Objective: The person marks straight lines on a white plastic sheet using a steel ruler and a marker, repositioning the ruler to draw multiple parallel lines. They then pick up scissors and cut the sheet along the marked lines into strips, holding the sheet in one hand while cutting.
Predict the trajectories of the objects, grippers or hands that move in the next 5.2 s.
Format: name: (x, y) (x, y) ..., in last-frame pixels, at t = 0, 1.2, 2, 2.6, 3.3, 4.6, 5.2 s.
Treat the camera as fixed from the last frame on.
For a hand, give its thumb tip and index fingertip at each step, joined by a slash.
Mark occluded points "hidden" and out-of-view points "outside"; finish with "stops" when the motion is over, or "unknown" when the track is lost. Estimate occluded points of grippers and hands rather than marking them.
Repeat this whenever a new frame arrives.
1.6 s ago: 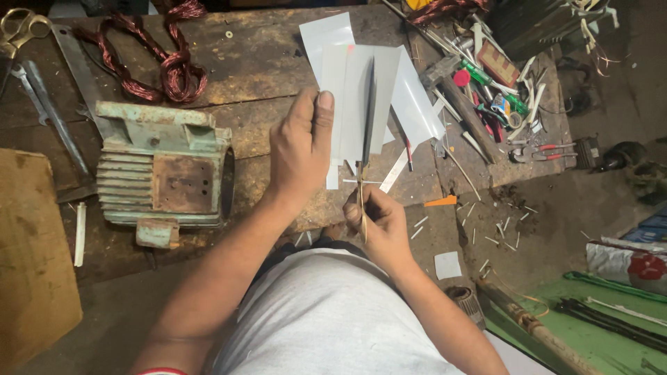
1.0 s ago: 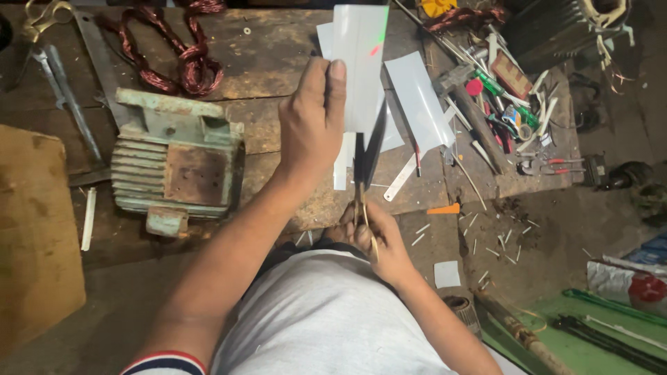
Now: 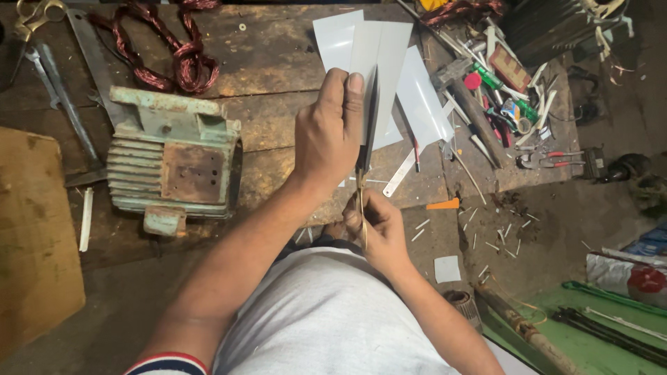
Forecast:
large brass-handled scissors: (362, 173) (401, 167) (413, 111) (489, 102) (448, 178) (453, 183) (454, 178)
long white plastic sheet with ruled lines: (340, 50) (340, 50) (340, 50) (431, 129) (335, 129) (386, 141) (397, 137)
narrow white plastic piece: (365, 73) (353, 124) (348, 124) (348, 124) hidden hidden hidden
white plastic strip: (390, 78) (363, 153) hidden hidden hidden hidden hidden
left hand: (356, 81)/(354, 95) (357, 125)/(342, 122) (351, 169)/(345, 150) (423, 147)/(416, 126) (444, 114)/(421, 101) (476, 135)/(449, 121) (473, 138)/(448, 125)
right hand: (348, 216)/(350, 217) (386, 194)/(384, 205) (395, 107)/(402, 114) (464, 124)/(466, 121) (467, 227)/(432, 211) (457, 230)/(446, 222) (455, 224)/(448, 221)

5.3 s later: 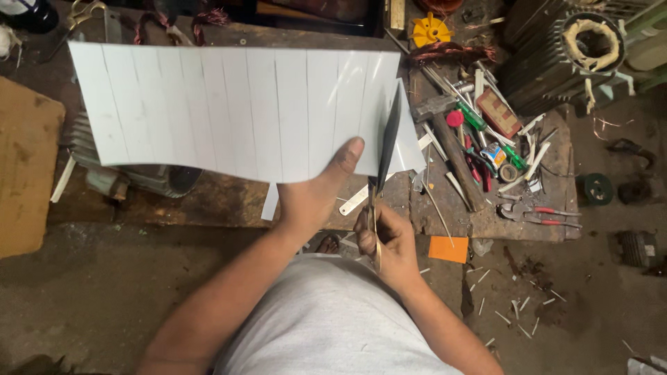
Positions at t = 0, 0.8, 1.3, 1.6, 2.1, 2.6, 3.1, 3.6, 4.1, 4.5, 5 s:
large brass-handled scissors: (374, 194) (387, 181) (409, 154) (406, 159) (353, 192) (347, 200) (353, 197) (358, 193) (366, 185) (377, 182) (335, 190)
long white plastic sheet with ruled lines: (240, 110) (266, 124) (274, 136) (281, 116) (216, 102) (224, 88) (209, 84) (199, 106) (212, 120) (223, 127) (219, 135)
white plastic strip: hidden hidden hidden hidden hidden hidden hidden (387, 89) (399, 110) (406, 121) (347, 178)
left hand: (357, 147)/(343, 137) (368, 166)/(355, 159) (356, 167)/(348, 155) (330, 142)/(321, 129) (311, 115)/(320, 126) (318, 113)/(316, 103) (304, 116)/(300, 101) (317, 127)/(309, 117) (331, 144)/(323, 131) (339, 156)/(334, 151) (295, 156)/(277, 137)
right hand: (362, 238)/(362, 234) (364, 216)/(364, 221) (377, 185)/(377, 182) (382, 195)/(375, 196) (344, 237)/(343, 233) (338, 245)/(341, 243) (343, 241)/(348, 241) (345, 233)/(351, 239) (351, 225)/(355, 230) (358, 210)/(358, 217) (325, 200)/(327, 197)

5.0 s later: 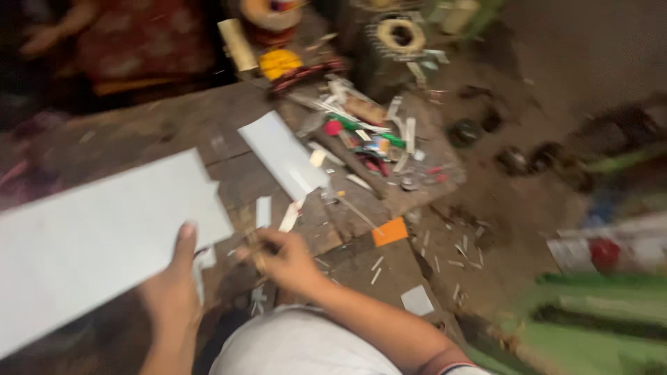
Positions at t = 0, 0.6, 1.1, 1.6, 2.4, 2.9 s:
large brass-handled scissors: (248, 240) (203, 214) (181, 254) (179, 278) (168, 285) (171, 269)
long white plastic sheet with ruled lines: (94, 245) (32, 223) outside outside outside outside
left hand: (190, 229)/(164, 218) (138, 230)/(125, 212) (54, 204)/(33, 178) (24, 198)/(28, 179) (37, 210)/(52, 199) (67, 216)/(80, 207)
right hand: (242, 255)/(244, 249) (190, 258)/(204, 260) (167, 305)/(184, 308) (158, 331)/(173, 320) (148, 337)/(172, 332) (152, 318)/(175, 320)

